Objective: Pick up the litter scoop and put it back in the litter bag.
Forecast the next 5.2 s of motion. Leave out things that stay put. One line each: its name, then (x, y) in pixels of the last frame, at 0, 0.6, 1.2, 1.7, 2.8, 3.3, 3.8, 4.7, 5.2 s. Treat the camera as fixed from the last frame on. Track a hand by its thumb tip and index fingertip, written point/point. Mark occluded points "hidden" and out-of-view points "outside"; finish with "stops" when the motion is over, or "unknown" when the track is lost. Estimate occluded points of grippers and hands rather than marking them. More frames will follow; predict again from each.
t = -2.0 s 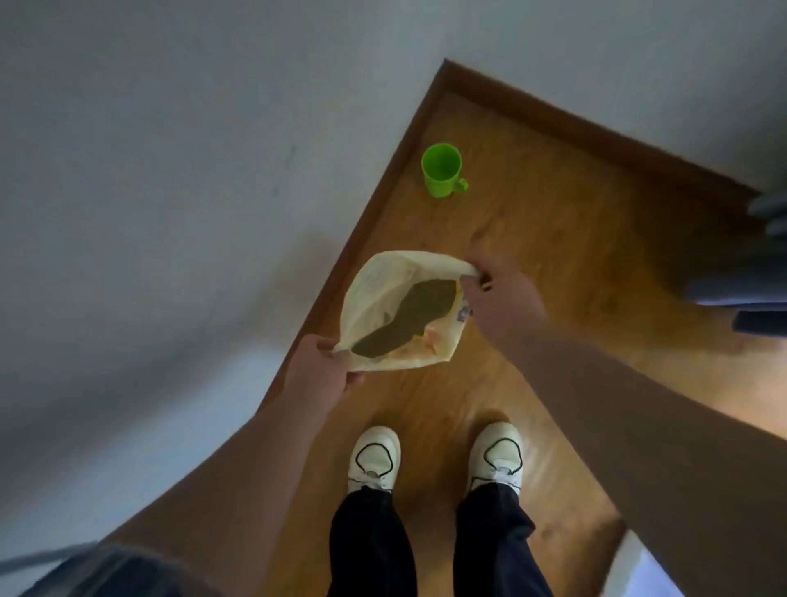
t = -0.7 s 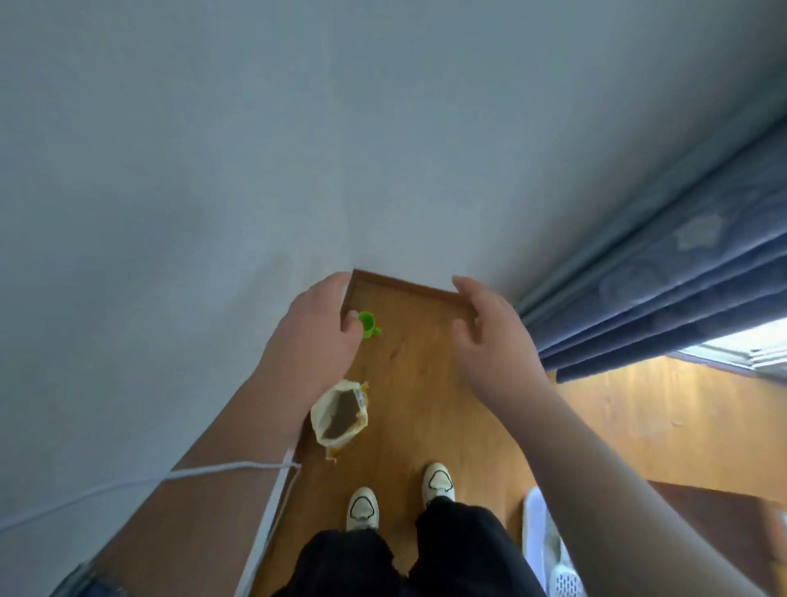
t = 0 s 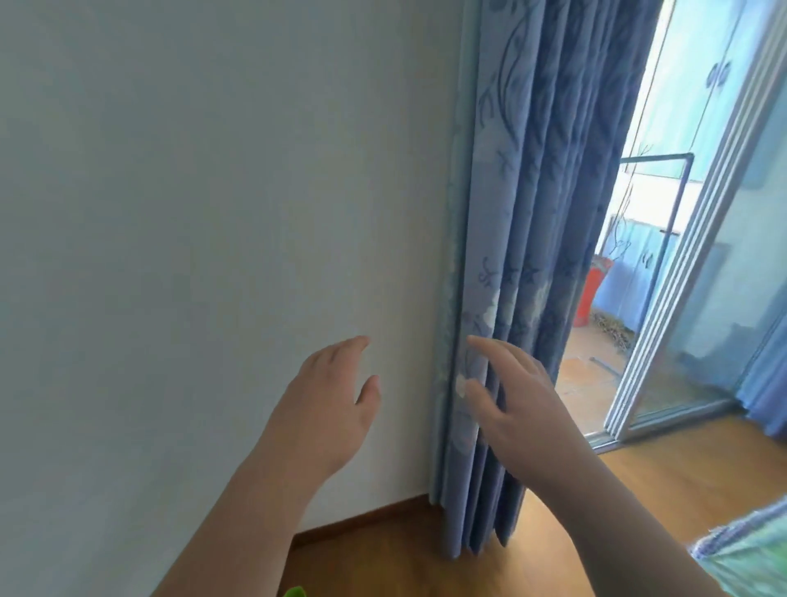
white slotted litter scoop: hidden hidden hidden outside outside outside outside (710, 511) (407, 567)
left hand: (375, 369)/(366, 327) outside outside outside outside outside outside (728, 588)/(715, 569) outside
right hand: (471, 378)/(467, 328) outside outside outside outside outside outside outside/(709, 567) outside

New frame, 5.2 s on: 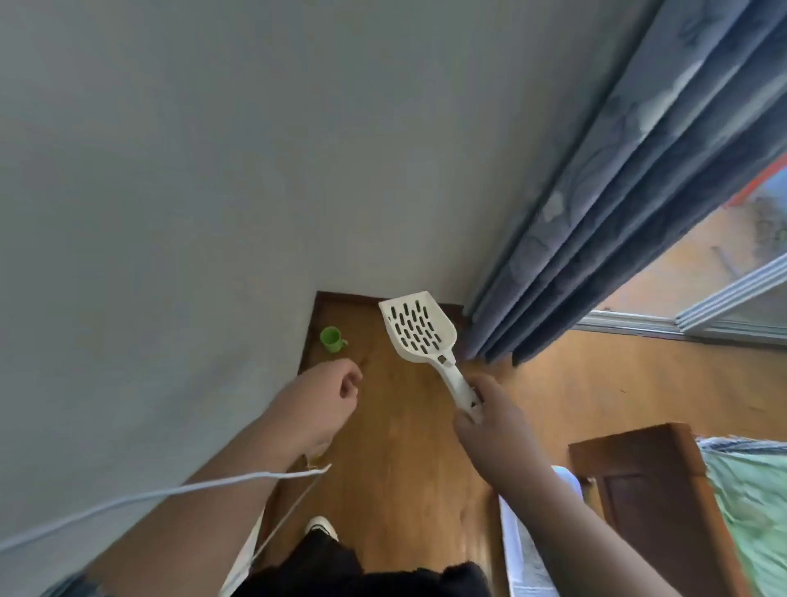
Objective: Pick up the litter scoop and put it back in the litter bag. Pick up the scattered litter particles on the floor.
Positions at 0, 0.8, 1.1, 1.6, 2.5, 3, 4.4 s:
white slotted litter scoop: (429, 345) (306, 408) (296, 406) hidden hidden hidden hidden
left hand: (358, 386)/(367, 378) (281, 431)/(279, 418) (276, 427)/(273, 416) (297, 395)/(299, 374) outside/(737, 534) outside outside
right hand: (456, 410)/(452, 385) (331, 414)/(330, 415) (326, 407)/(325, 407) (350, 393)/(354, 367) outside outside outside

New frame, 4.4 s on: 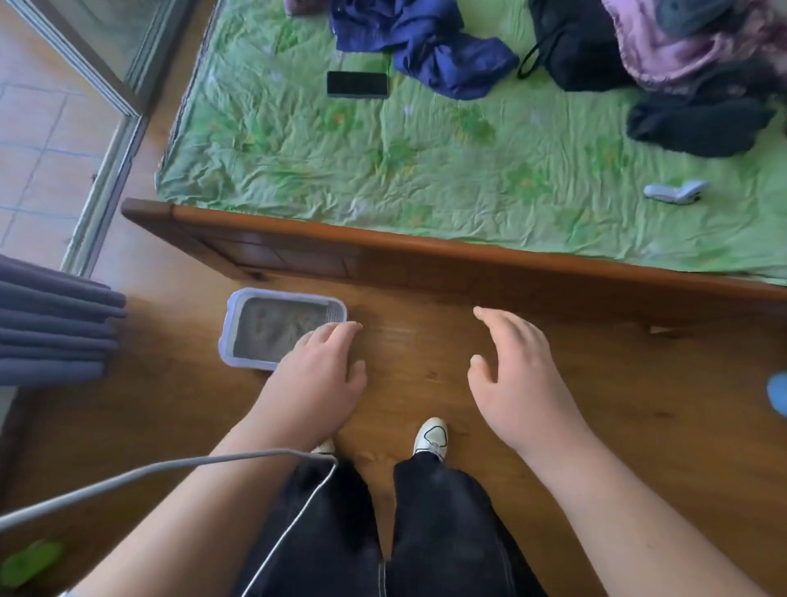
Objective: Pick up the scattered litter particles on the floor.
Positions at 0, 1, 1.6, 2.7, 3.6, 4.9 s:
left hand: (358, 357)/(358, 318) (370, 349)/(375, 338) (364, 343)/(368, 346) (357, 350)/(368, 357) (353, 349)/(366, 349) (357, 346)/(370, 339)
right hand: (477, 355)/(474, 309) (397, 332)/(395, 328) (391, 327)/(390, 329) (376, 342)/(376, 343) (363, 342)/(363, 341) (374, 318)/(371, 319)

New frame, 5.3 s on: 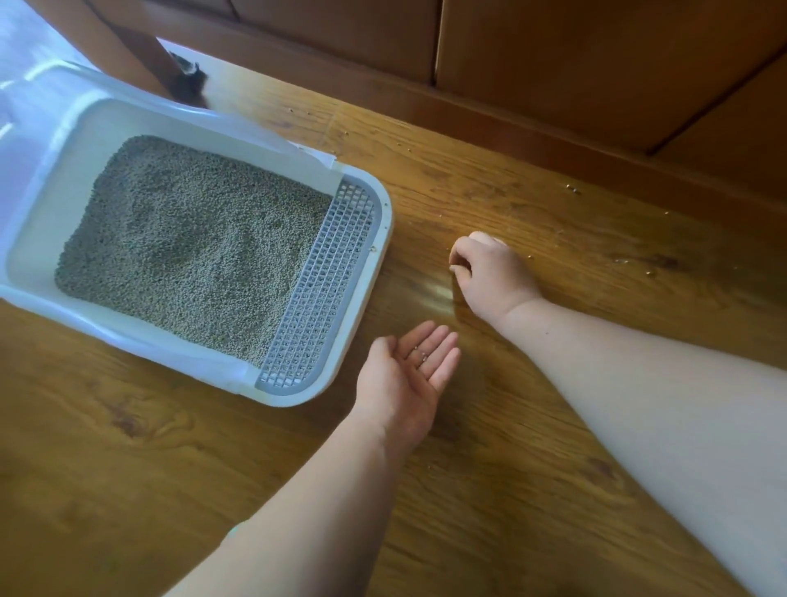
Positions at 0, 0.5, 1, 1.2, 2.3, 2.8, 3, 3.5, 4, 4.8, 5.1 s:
small bunch of litter granules: (422, 357) (421, 359) (464, 345) (480, 349) (456, 380) (449, 374) (435, 379) (463, 411) (489, 413) (519, 421) (518, 417)
left hand: (396, 339)/(440, 327) (395, 346)/(438, 331) (452, 321)/(488, 311) (462, 332)/(500, 324) (435, 366)/(476, 360) (428, 360)/(467, 354) (416, 361)/(454, 357) (450, 391)/(487, 391) (482, 401)/(512, 400) (510, 404)/(545, 406) (509, 399)/(541, 399)
right hand: (456, 261)/(453, 269) (457, 237)/(452, 246) (476, 325)/(464, 331) (560, 271)/(546, 274) (529, 293)/(531, 301) (456, 359)/(448, 369) (545, 310)/(528, 316) (545, 356)/(543, 353) (544, 379)/(541, 380) (583, 349)/(577, 347) (587, 344)/(588, 357)

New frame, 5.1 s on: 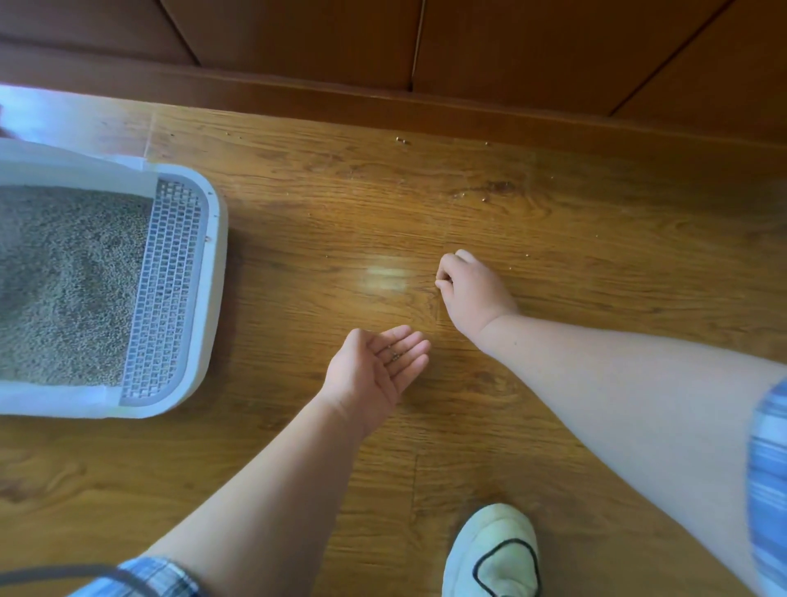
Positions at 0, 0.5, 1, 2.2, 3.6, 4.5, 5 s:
small bunch of litter granules: (395, 356) (417, 338) (425, 345) (434, 342) (447, 327) (460, 321) (446, 308)
left hand: (381, 342)/(412, 334) (403, 326)/(437, 320) (410, 333)/(443, 328) (425, 328)/(456, 323) (431, 309)/(466, 311) (450, 301)/(482, 302) (436, 290)/(467, 286)
right hand: (442, 275)/(444, 286) (516, 287)/(512, 294) (488, 278)/(488, 288) (518, 267)/(514, 270) (536, 256)/(532, 259) (608, 236)/(601, 236) (495, 262)/(489, 265)

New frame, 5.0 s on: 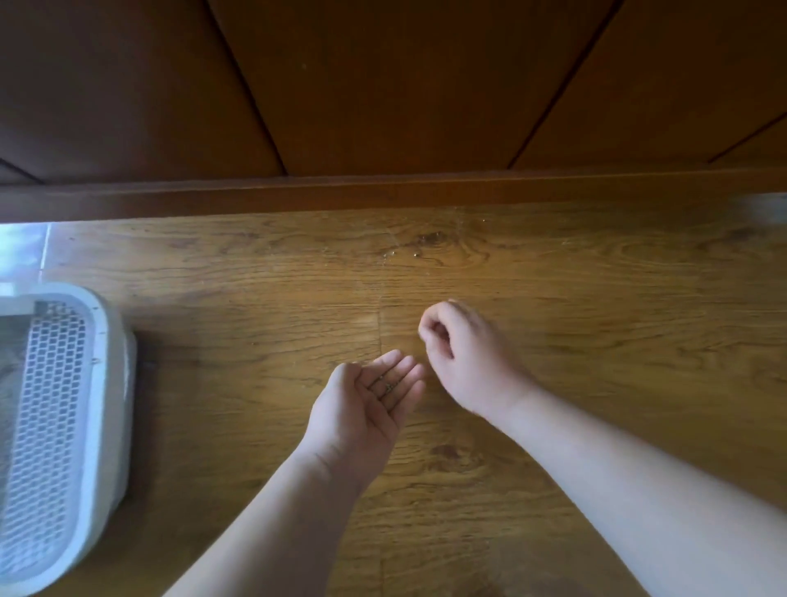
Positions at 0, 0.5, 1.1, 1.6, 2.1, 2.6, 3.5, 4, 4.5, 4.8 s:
small bunch of litter granules: (385, 388) (330, 397) (318, 430) (298, 428) (297, 432) (287, 392) (259, 420) (266, 425) (314, 422) (367, 410)
left hand: (371, 369)/(406, 358) (318, 384)/(352, 369) (297, 415)/(337, 400) (280, 415)/(319, 398) (277, 421)/(314, 401) (262, 380)/(300, 363) (233, 413)/(274, 389) (236, 421)/(277, 397) (291, 405)/(330, 388) (344, 392)/(383, 381)
right hand: (429, 329)/(423, 334) (429, 249)/(424, 247) (413, 243)/(402, 250) (399, 242)/(393, 250) (375, 251)/(376, 257) (323, 273)/(309, 281) (323, 193)/(330, 202) (299, 229)/(299, 239) (318, 382)/(315, 391) (508, 248)/(498, 251)

